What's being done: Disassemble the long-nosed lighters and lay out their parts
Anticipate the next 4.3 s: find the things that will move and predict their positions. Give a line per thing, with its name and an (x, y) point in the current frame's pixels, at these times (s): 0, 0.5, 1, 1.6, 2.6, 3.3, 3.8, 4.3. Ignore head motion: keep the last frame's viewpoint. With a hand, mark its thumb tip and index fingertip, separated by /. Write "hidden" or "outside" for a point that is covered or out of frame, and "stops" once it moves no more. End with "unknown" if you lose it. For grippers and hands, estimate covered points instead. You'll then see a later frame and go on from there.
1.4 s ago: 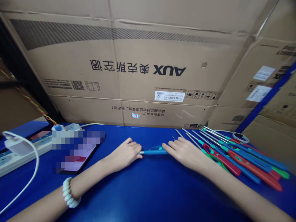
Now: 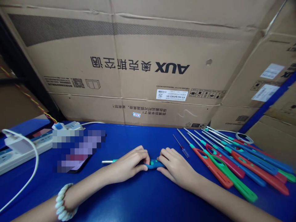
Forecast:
blue lighter body shell: (154, 164) (155, 166) (154, 169) (158, 171) (161, 171) (160, 171) (161, 171) (156, 169)
blue lighter cover shell: hidden hidden (154, 163) (155, 156) (159, 149) stops
metal nozzle tube with wires: (108, 162) (111, 156) (111, 157) (113, 155) (114, 155) (113, 155) (113, 155) (111, 158)
left hand: (150, 166)/(148, 168) (148, 173)/(145, 170) (145, 174)/(146, 164) (146, 177)/(156, 149) (150, 163)/(153, 160) (149, 160)/(151, 163) (149, 165)/(153, 165) (149, 159)/(150, 164)
right hand: (158, 167)/(159, 164) (157, 172)/(159, 165) (157, 170)/(159, 165) (160, 156)/(159, 157) (171, 146)/(167, 147) (172, 147)/(174, 152) (168, 148)/(169, 151) (160, 175)/(159, 165)

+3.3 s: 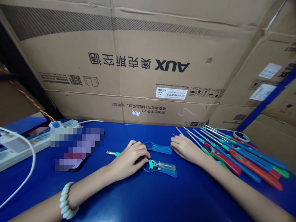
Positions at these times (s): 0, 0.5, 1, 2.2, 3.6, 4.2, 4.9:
blue lighter body shell: (160, 169) (160, 169) (156, 167) (157, 164) (152, 165) (155, 152) (155, 152)
green plastic trigger: (151, 164) (151, 165) (151, 163) (148, 176) stops
metal nozzle tube with wires: (112, 154) (113, 153) (110, 156) (109, 158) (107, 158) (134, 157) (136, 161)
clear fuel tank: (167, 166) (167, 166) (162, 164) (161, 161) (164, 160) (164, 156) (163, 158)
left hand: (149, 158)/(151, 160) (149, 163)/(153, 163) (149, 157)/(149, 162) (152, 163)/(151, 164) (146, 168)/(149, 159) (137, 160)/(145, 158) (146, 163)/(149, 159)
right hand: (171, 145)/(174, 150) (167, 146)/(168, 149) (159, 173)/(159, 163) (163, 162)/(164, 161) (162, 161)/(161, 161) stops

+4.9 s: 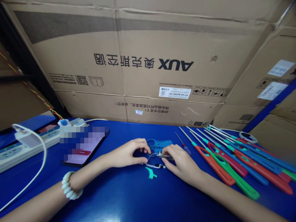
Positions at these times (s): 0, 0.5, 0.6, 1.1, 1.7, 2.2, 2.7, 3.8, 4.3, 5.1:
blue lighter body shell: (156, 152) (156, 152) (156, 152) (156, 152) (156, 152) (156, 152) (156, 152) (156, 152) (156, 152) (166, 151)
blue lighter cover shell: (159, 144) (159, 144) (159, 144) (159, 144) (159, 144) (159, 144) (159, 144) (166, 143) (163, 141) (165, 148)
metal nozzle tube with wires: (139, 159) (119, 155) (119, 155) (119, 156) (120, 157) (123, 158) (125, 157) (134, 160) stops
clear fuel tank: (166, 156) (164, 157) (164, 156) (166, 152) (163, 157) (164, 160) (167, 159) (181, 138) (181, 137) (178, 139)
left hand: (149, 161)/(152, 157) (154, 156)/(151, 164) (153, 156)/(149, 163) (157, 153)/(158, 160) (160, 154)/(156, 163) (159, 158)/(157, 166) (161, 157)/(160, 165) (162, 141)/(162, 144) (157, 143)/(159, 142) (159, 155)/(161, 152)
right hand: (165, 158)/(164, 158) (162, 159)/(162, 160) (165, 156)/(165, 156) (166, 153)/(164, 153) (164, 160)/(161, 159) (163, 162)/(159, 160) (166, 160)/(161, 158) (176, 137)/(175, 137) (176, 137)/(175, 136) (175, 138)/(173, 139)

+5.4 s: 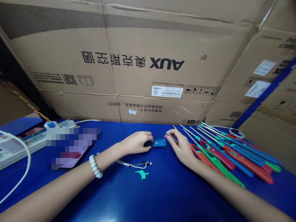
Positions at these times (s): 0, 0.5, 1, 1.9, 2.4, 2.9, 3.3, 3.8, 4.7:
blue lighter body shell: (156, 144) (153, 124) (148, 125) stops
blue lighter cover shell: (156, 141) (153, 123) (148, 123) stops
green plastic trigger: (142, 175) (142, 175) (142, 175) (142, 175) (142, 175) (140, 138) (144, 129) stops
metal nozzle tube with wires: (122, 163) (122, 163) (122, 163) (140, 128) (136, 126) stops
clear fuel tank: (172, 136) (171, 136) (163, 140) (159, 129) stops
orange-red long-nosed lighter: (199, 154) (199, 154) (199, 154) (199, 154) (199, 154) (199, 154) (199, 154) (199, 154) (149, 166)
left hand: (150, 146)/(152, 145) (149, 126)/(150, 126) (137, 156)/(138, 148) (137, 128)/(137, 130) (145, 140)/(146, 137) (143, 140)/(144, 141) (144, 130)/(146, 131) (145, 142)/(147, 143) (125, 161)/(132, 166)
right hand: (168, 136)/(166, 136) (168, 135)/(167, 136) (162, 140)/(161, 140) (165, 135)/(157, 131) (165, 134)/(159, 130) (177, 121)/(173, 121) (189, 138)/(191, 140) (187, 140)/(188, 143) (181, 147)/(180, 147)

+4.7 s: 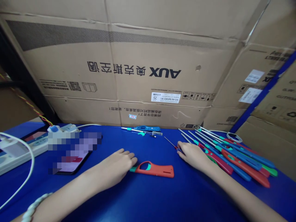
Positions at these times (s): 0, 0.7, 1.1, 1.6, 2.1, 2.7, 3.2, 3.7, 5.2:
small purple-handled screwdriver: (175, 146) (176, 151) (173, 156) (170, 156) (170, 153) stops
left hand: (125, 164)/(132, 169) (151, 176)/(160, 176) stops
right hand: (180, 150)/(179, 150) (179, 142)/(177, 146) (173, 155)/(174, 150) (174, 151)/(168, 153) (176, 148)/(173, 150) (177, 143)/(168, 147) (179, 142)/(168, 146) (178, 144)/(169, 147) (178, 143)/(177, 147)

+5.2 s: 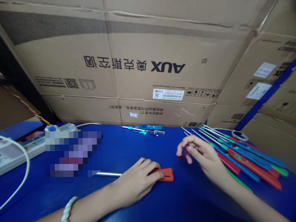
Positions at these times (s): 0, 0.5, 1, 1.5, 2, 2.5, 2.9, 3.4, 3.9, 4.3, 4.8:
orange-red long-nosed lighter: (157, 175) (157, 174) (157, 175) (157, 174) (154, 172) (148, 171) (151, 164) (158, 155) (152, 168) (153, 170) (153, 170)
small purple-handled screwdriver: (181, 157) (179, 142) (184, 147) stops
left hand: (154, 179)/(164, 179) (154, 180)/(164, 179) (155, 179)/(163, 179) (155, 179)/(163, 179) (150, 177)/(164, 175) (138, 182)/(141, 166) (150, 168)/(139, 165) (144, 157)/(143, 147) (149, 173)/(148, 175) stops
right hand: (185, 144)/(183, 148) (188, 154)/(182, 156) (171, 169)/(170, 176) (174, 168)/(169, 171) (175, 155)/(173, 158) (160, 187)/(156, 163) (168, 168)/(163, 167) (173, 161)/(167, 154) (162, 171)/(157, 165) (162, 173)/(156, 166) (162, 174)/(157, 166)

